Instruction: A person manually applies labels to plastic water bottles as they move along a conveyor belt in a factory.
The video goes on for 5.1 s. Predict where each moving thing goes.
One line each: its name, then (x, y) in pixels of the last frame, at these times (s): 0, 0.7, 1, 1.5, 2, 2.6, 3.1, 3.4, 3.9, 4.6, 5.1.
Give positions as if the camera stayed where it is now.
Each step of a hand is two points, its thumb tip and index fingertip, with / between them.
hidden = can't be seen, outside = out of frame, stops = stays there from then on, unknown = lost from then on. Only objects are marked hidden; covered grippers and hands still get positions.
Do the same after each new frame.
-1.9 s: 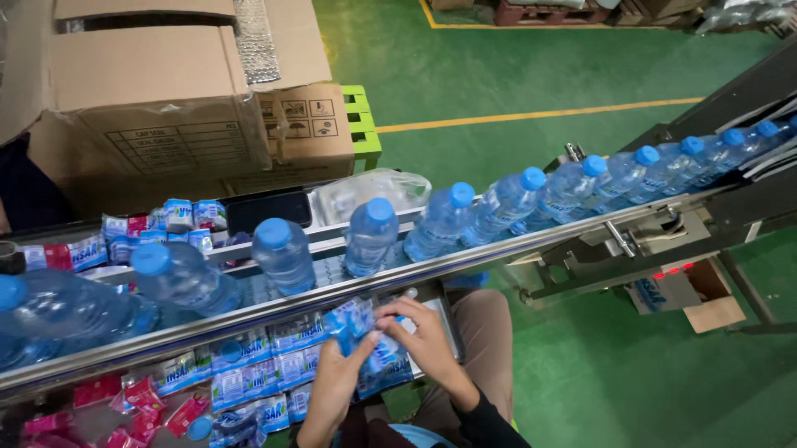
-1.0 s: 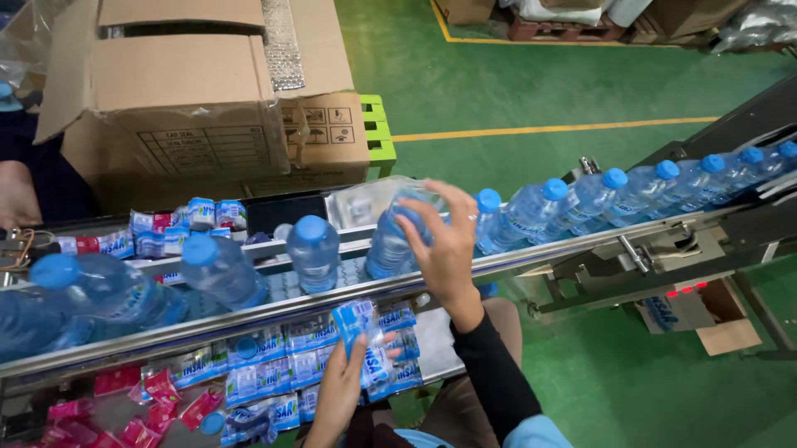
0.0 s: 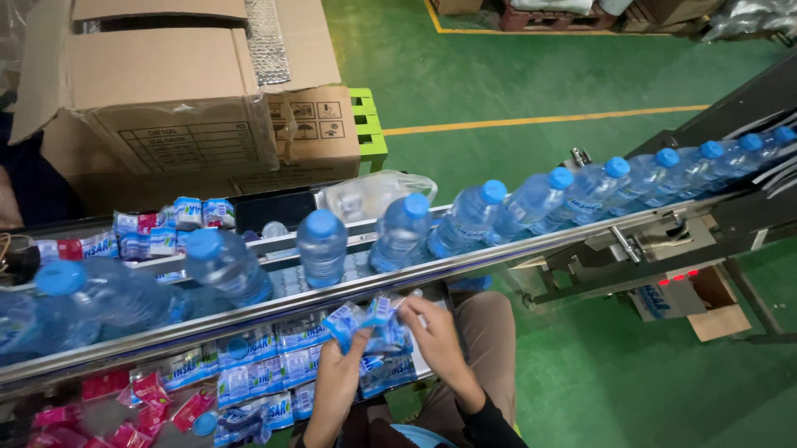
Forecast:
first bunch of blue sleeve labels: (347, 329) (359, 343) (359, 333) (345, 324) (332, 322) (355, 332) (350, 319) (336, 320) (364, 340) (375, 317) (377, 305)
blue sleeve label: (384, 317) (404, 209) (562, 201) (562, 201) (562, 201) (562, 201) (562, 201) (562, 201) hidden hidden hidden
blue sleeve label: hidden hidden hidden (394, 310) (376, 316) (419, 214) (468, 225) stops
blue sleeve label: hidden hidden hidden hidden hidden hidden hidden (386, 310) (403, 201) (539, 226) (539, 226)
left hand: (367, 326)/(381, 337) (352, 332)/(379, 320) (361, 334)/(341, 368) (363, 326)/(357, 341) (354, 324)/(337, 350) (370, 324)/(393, 329) (364, 325)/(380, 340) (358, 323)/(357, 341) (373, 333)/(355, 315) (373, 330)/(373, 311) (354, 328)/(374, 315)
right hand: (399, 307)/(401, 326) (392, 213)/(396, 197) (402, 242)/(448, 193) (392, 306)/(404, 320) (393, 309)/(393, 310) (416, 207)/(423, 191) (447, 261)/(468, 239) (399, 303)/(392, 310) (396, 216)/(393, 205) (382, 324)/(402, 281) (396, 292)/(391, 298)

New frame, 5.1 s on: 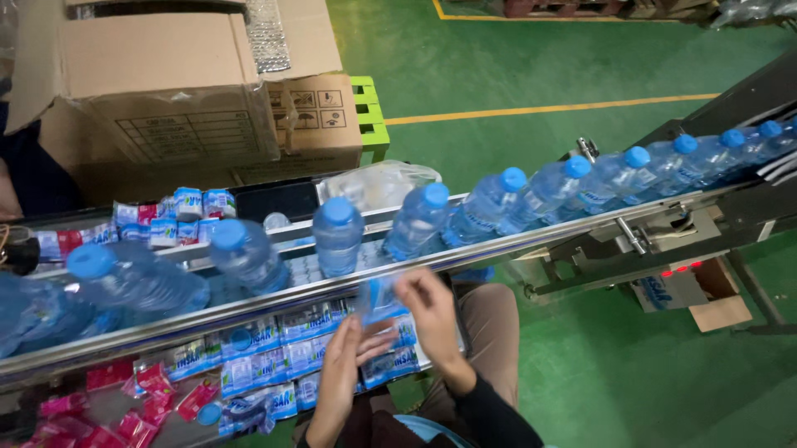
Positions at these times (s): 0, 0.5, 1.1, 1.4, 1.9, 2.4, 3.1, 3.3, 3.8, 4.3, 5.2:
first bunch of blue sleeve labels: (380, 299) (387, 225) (452, 229) (452, 229) (452, 229) hidden hidden hidden hidden hidden hidden
second bunch of blue sleeve labels: hidden (380, 340) (380, 340) (380, 340) (376, 348) (384, 350) (422, 331) (417, 314) (425, 312) (420, 298) (435, 305)
blue sleeve label: hidden hidden hidden hidden hidden hidden hidden (446, 308) (556, 161) (559, 197) hidden
left hand: (356, 320)/(376, 307) (339, 340)/(350, 323) (350, 352)/(359, 336) (358, 364)/(367, 350) (369, 395)/(378, 382) (388, 389)/(393, 375) (432, 318)/(446, 319) (424, 309)/(432, 311) (423, 311)/(434, 296) (433, 294)/(438, 292) (438, 311)/(448, 296)
right hand: (398, 285)/(394, 290) (372, 225)/(396, 178) (406, 310)/(402, 302) (388, 333)/(393, 315) (396, 334)/(392, 332) (400, 328)/(394, 318) (434, 328)/(439, 312) (462, 313)/(462, 305) (550, 161)/(554, 152) (556, 212)/(608, 189) (555, 178)/(548, 175)

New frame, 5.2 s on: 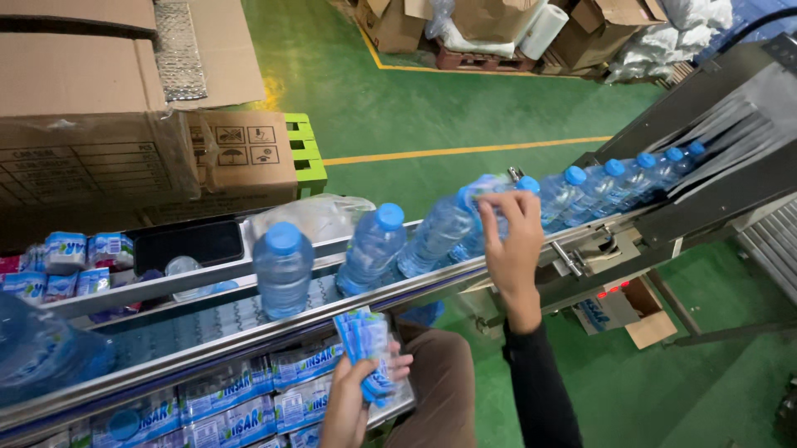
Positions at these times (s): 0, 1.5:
second bunch of blue sleeve labels: (367, 351) (345, 353)
left hand: (376, 357)/(387, 339) (360, 355)/(371, 344)
right hand: (485, 203)/(478, 200) (437, 212)/(453, 189)

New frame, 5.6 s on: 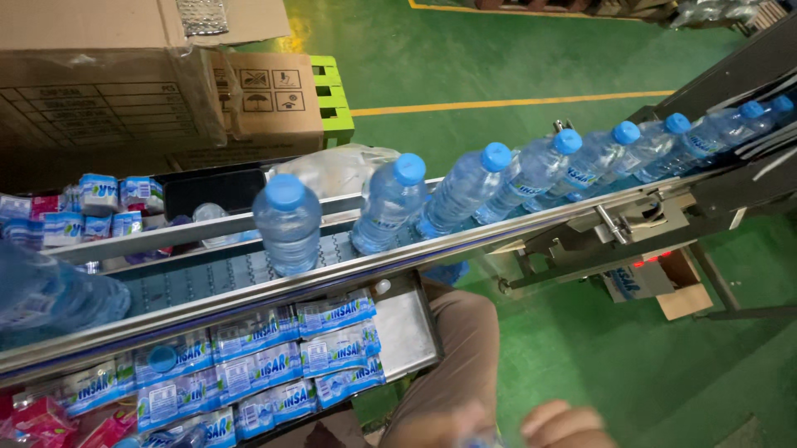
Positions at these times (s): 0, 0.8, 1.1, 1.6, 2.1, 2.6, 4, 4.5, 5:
second bunch of blue sleeve labels: hidden (410, 341) (395, 327) (404, 304) (413, 315) (397, 310) (384, 324) (371, 312) (377, 307)
blue sleeve label: hidden (579, 141) (569, 147) (588, 167) hidden hidden hidden hidden hidden
blue sleeve label: hidden hidden hidden hidden (553, 210) (574, 148) hidden hidden hidden
blue sleeve label: hidden hidden hidden hidden hidden hidden (496, 153) (500, 189) (500, 189)
right hand: outside/(515, 433) (563, 136)/(574, 131) (557, 149)/(587, 123) (508, 247)/(528, 218) (549, 229)/(551, 225) (558, 140)/(578, 124) (486, 157)/(489, 150) (489, 198)/(563, 166) (428, 294)/(430, 300)

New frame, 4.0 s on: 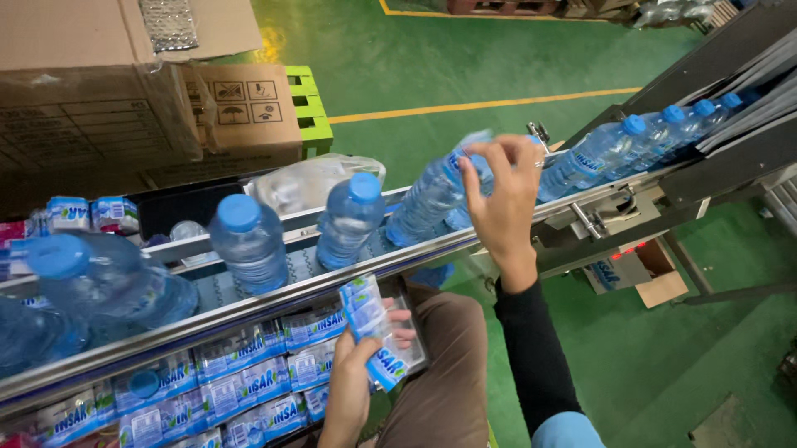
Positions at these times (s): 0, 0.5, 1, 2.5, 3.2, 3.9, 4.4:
second bunch of blue sleeve labels: (372, 330) (358, 319) (364, 313) (371, 322) (363, 321) (343, 314) (346, 327)
blue sleeve label: (468, 158) (473, 192) (473, 192) hidden hidden hidden hidden
blue sleeve label: hidden hidden hidden (420, 245) (422, 204) stops
blue sleeve label: hidden hidden hidden hidden hidden (375, 313) (396, 156)
left hand: (385, 328)/(395, 302) (375, 314)/(390, 306) (373, 311)/(379, 313) (379, 318)/(402, 307) (378, 316)/(405, 320) (360, 311)/(372, 318) (356, 330)/(373, 303)
right hand: (464, 160)/(467, 154) (469, 200)/(538, 167) (414, 298)/(417, 303) (432, 256)/(427, 251) (411, 208)/(467, 152) (397, 293)/(397, 293) (403, 171)/(402, 162)

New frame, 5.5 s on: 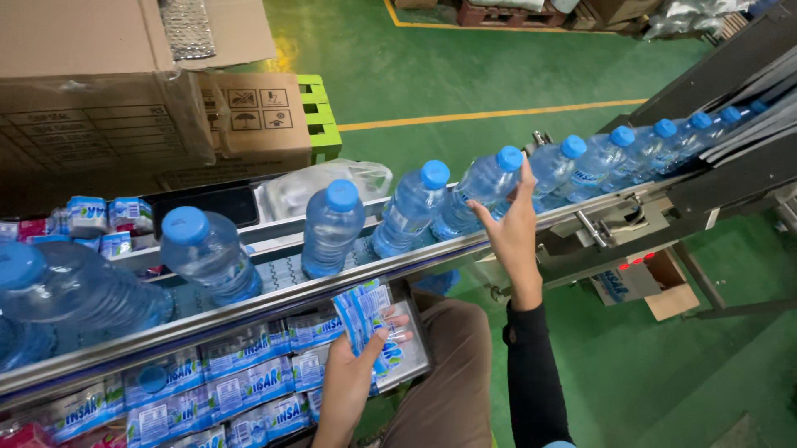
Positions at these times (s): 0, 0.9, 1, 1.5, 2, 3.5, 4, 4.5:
second bunch of blue sleeve labels: (369, 324) (383, 332) (377, 334) (366, 324) (364, 321) (359, 326) (368, 332) (357, 322)
blue sleeve label: hidden (469, 178) (462, 164) (468, 202) (468, 202) hidden hidden hidden
blue sleeve label: hidden hidden hidden hidden hidden (395, 308) (420, 170) (437, 208)
left hand: (384, 326)/(401, 315) (389, 327)/(407, 311) (384, 329)/(404, 311) (380, 325)/(374, 346) (374, 318)/(389, 332) (379, 326)/(380, 327) (378, 321)/(392, 315) (371, 330)/(379, 312)
right hand: (470, 201)/(529, 154) (467, 199)/(464, 179) (460, 175)/(458, 164) (457, 206)/(523, 166) (418, 298)/(418, 311) (399, 307)/(396, 309) (426, 184)/(422, 178) (431, 219)/(490, 177)

